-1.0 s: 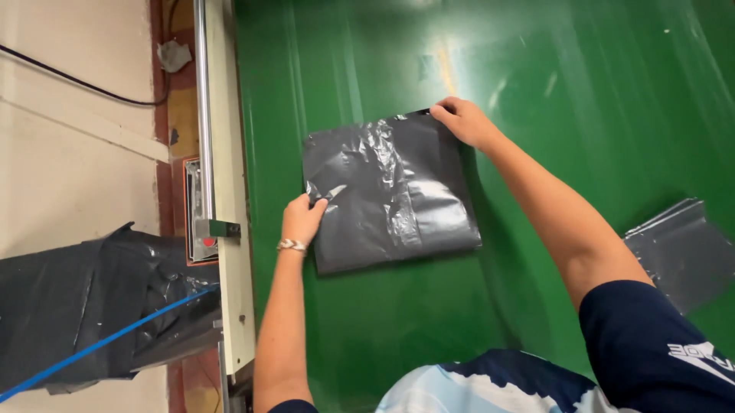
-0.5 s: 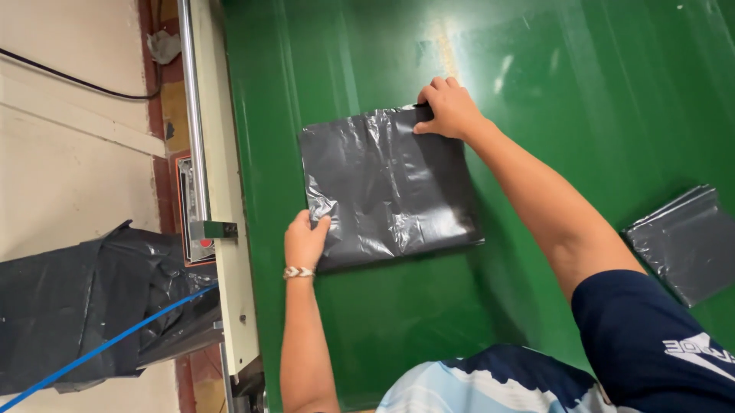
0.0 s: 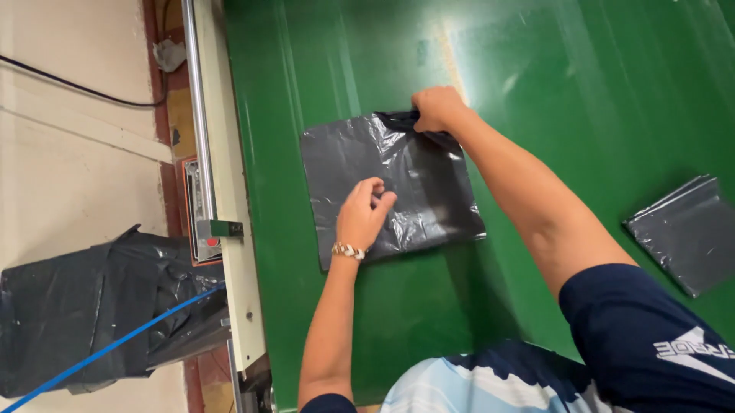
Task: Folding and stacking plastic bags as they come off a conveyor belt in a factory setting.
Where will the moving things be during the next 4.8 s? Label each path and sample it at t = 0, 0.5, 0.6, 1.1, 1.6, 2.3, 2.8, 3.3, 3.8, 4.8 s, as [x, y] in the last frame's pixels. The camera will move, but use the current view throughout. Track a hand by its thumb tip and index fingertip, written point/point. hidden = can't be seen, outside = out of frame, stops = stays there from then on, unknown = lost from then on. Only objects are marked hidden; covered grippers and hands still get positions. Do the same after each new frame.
black plastic bag: [393, 187] [392, 221] [390, 224] [398, 222] [433, 237] [512, 256] [698, 247] [681, 232] outside outside
stack of folded black plastic bags: [685, 234] [685, 234] [685, 234] [685, 234] [685, 234] [685, 234] [685, 234] [672, 232] outside outside
left hand: [395, 194]/[382, 185] [310, 216]/[316, 214] [323, 229]/[302, 215] [361, 271]/[351, 275] [386, 210]/[402, 249] [499, 258]/[492, 255] [666, 214]/[644, 206] [663, 204]/[647, 185] outside outside
right hand: [418, 126]/[418, 110] [447, 231]/[445, 231] [448, 236]/[444, 234] [400, 281]/[382, 253] [437, 289]/[434, 294] [510, 264]/[518, 247] outside [711, 247]/[734, 237] outside outside

